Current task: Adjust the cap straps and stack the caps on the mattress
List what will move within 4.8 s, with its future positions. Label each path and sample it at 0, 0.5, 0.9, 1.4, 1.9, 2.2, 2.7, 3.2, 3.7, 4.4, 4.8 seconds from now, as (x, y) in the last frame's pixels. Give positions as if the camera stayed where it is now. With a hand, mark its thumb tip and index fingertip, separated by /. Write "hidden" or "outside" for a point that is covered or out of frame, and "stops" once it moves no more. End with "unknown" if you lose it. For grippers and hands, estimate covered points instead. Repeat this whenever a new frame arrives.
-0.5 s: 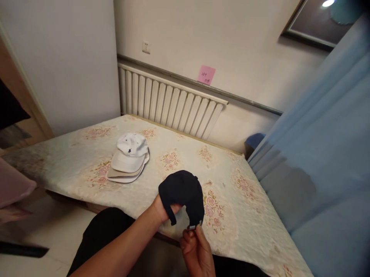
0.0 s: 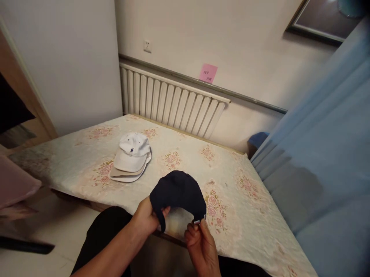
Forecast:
dark navy baseball cap: (178, 194) (187, 188) (197, 191) (187, 189) (184, 191) (185, 188) (197, 194) (193, 203) (195, 203) (194, 202) (194, 201)
left hand: (160, 196)/(160, 191) (172, 192)/(173, 191) (178, 190)/(175, 190) (172, 192)/(170, 194) (162, 196)/(158, 194) (178, 205)/(184, 199) (188, 203)/(188, 204) (184, 210)/(180, 214) (186, 205)/(184, 207) stops
right hand: (201, 220)/(201, 225) (209, 206)/(208, 213) (223, 189)/(224, 195) (203, 190)/(205, 193) (201, 191)/(203, 194) (200, 193)/(202, 194) (215, 180)/(217, 182) (202, 192)/(205, 199) (193, 199)/(194, 207) (187, 204)/(191, 212) (187, 203)/(191, 208)

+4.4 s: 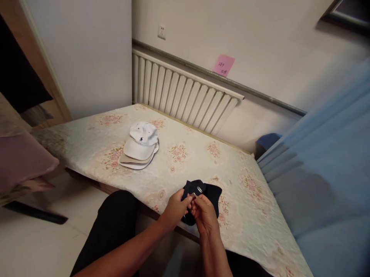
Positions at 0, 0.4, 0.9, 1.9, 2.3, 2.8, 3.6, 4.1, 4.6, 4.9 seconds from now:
dark navy baseball cap: (201, 195) (201, 193) (200, 192) (195, 198) stops
left hand: (193, 196)/(190, 199) (193, 194)/(191, 199) (189, 192)/(191, 199) (188, 201)/(190, 209) (189, 201)/(190, 210) (189, 202)/(191, 209) (189, 199)/(190, 206) stops
right hand: (194, 195)/(197, 203) (194, 195)/(197, 200) (196, 195)/(193, 198) (198, 191)/(198, 196) (198, 191)/(199, 196) (198, 192)/(199, 198) (197, 193)/(198, 198) (197, 193)/(197, 190) (196, 193)/(195, 190) (195, 194)/(194, 192)

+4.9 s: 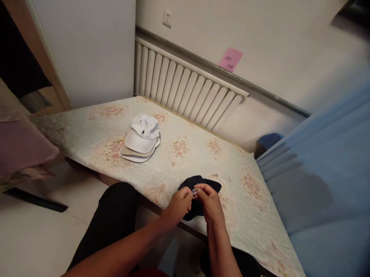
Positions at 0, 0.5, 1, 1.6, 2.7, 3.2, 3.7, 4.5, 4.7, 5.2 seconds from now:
left hand: (192, 193)/(192, 200) (189, 196)/(191, 190) (194, 197)/(192, 195) (190, 197)/(190, 197) (189, 210)/(175, 191) (187, 217)/(183, 207) (185, 212)/(189, 205) (185, 214)/(186, 215) (184, 215)/(187, 217) (187, 216)/(189, 216)
right hand: (196, 189)/(195, 187) (195, 189)/(193, 189) (196, 191)/(196, 189) (201, 193)/(201, 194) (197, 189)/(198, 191) (198, 189)/(199, 190) (200, 188)/(201, 190) (199, 190)/(200, 193) (198, 193)/(200, 196) (198, 201)/(199, 204)

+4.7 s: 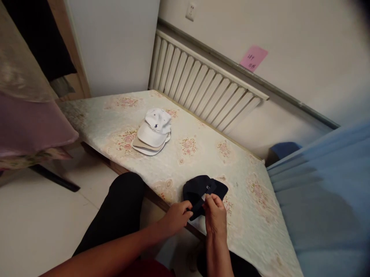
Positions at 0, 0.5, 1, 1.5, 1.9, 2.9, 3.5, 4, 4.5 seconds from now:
dark navy baseball cap: (201, 192) (203, 193) (203, 195) (203, 194) (203, 194) (206, 174) (195, 187) stops
left hand: (191, 213)/(193, 215) (193, 214)/(195, 215) (192, 220)/(189, 225) (191, 221)/(188, 225) (192, 221)/(190, 226) (193, 192)/(196, 178) (189, 189)/(194, 181) (192, 196)/(194, 196) (194, 196)/(195, 195)
right hand: (207, 193)/(209, 197) (206, 201)/(207, 205) (206, 202)/(209, 207) (205, 202)/(209, 202) (207, 200)/(208, 198) (220, 167)/(219, 165) (202, 197)/(199, 187) (202, 201)/(201, 203) (203, 199)/(203, 204)

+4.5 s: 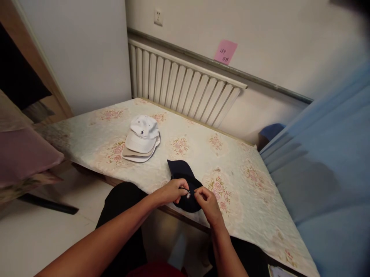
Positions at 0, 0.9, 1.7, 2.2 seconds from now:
left hand: (186, 193)/(188, 191) (183, 194)/(184, 194) (186, 203)/(187, 198) (187, 199)/(186, 194)

